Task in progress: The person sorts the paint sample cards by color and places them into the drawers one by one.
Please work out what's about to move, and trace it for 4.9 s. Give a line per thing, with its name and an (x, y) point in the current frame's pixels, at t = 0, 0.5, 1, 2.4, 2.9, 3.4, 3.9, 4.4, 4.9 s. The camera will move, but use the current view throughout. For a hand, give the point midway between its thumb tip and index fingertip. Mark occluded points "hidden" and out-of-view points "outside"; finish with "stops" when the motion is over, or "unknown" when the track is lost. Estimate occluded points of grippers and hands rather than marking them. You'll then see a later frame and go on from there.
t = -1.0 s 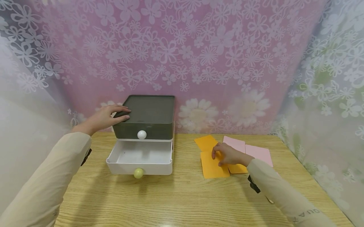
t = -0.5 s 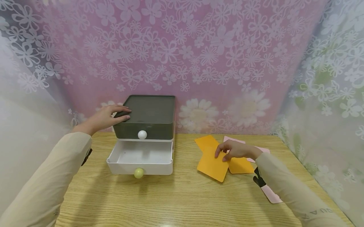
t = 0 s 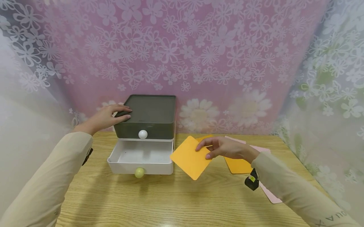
orange paint sample card: (192, 158) (155, 159) (146, 153) stops
right hand: (205, 154) (169, 157) (157, 152) (159, 148) (197, 143) (233, 157) (244, 162) (244, 165) (240, 167)

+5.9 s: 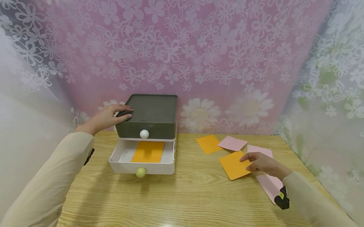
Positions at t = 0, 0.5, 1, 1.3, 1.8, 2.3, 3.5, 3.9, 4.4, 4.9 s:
orange paint sample card: (236, 165) (239, 169) (214, 155) (192, 153) (156, 157) (148, 151) (144, 152) stops
right hand: (246, 165) (249, 164) (227, 153) (206, 152) (172, 156) (161, 151) (161, 152) (174, 143) (207, 140) (213, 141)

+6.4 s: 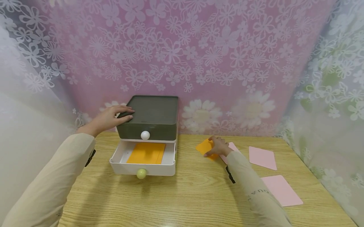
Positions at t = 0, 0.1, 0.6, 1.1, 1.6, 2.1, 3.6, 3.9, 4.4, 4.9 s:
orange paint sample card: (207, 149) (207, 149) (206, 151) (206, 153) (208, 155) (204, 137) (151, 156) (150, 152) stops
pink paint sample card: (232, 149) (232, 149) (232, 149) (232, 149) (227, 158) (230, 160) stops
right hand: (210, 146) (210, 147) (208, 148) (207, 150) (212, 149) (212, 134) (166, 154) (162, 150) (160, 153) (163, 150)

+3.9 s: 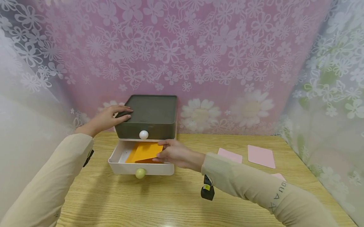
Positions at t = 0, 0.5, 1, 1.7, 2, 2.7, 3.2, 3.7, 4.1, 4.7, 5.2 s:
white drawer with yellow-green knob: (142, 161) (142, 161) (142, 161) (142, 161) (142, 161) (142, 158) (147, 147) stops
olive-green drawer with dark knob: hidden hidden hidden hidden hidden hidden (143, 159) (143, 159) (148, 159) (147, 168) (146, 174)
right hand: (161, 150) (158, 152) (162, 149) (152, 168) (148, 177) (143, 169) (148, 152) (146, 163) (150, 163) (146, 178) (144, 189)

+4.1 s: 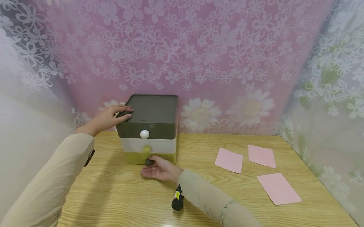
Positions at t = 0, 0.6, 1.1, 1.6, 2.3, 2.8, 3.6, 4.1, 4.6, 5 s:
olive-green drawer with dark knob: (148, 158) (147, 168) (146, 173) stops
pink paint sample card: (229, 160) (229, 160) (229, 160) (229, 160) (229, 160) (229, 161) (229, 162) (227, 158) (196, 166) (162, 175)
right hand: (150, 162) (147, 178) (145, 188) (157, 176) (219, 147) (231, 156) (237, 156) (236, 153) (210, 162) (178, 170)

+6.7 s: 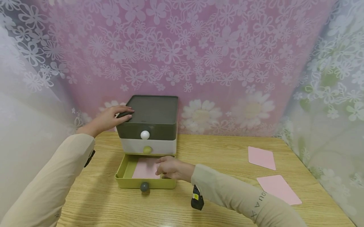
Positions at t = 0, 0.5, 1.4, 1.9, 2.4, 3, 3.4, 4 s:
right hand: (159, 168) (172, 161) (246, 162) (269, 173) (273, 180) (275, 182) (278, 179) (277, 177)

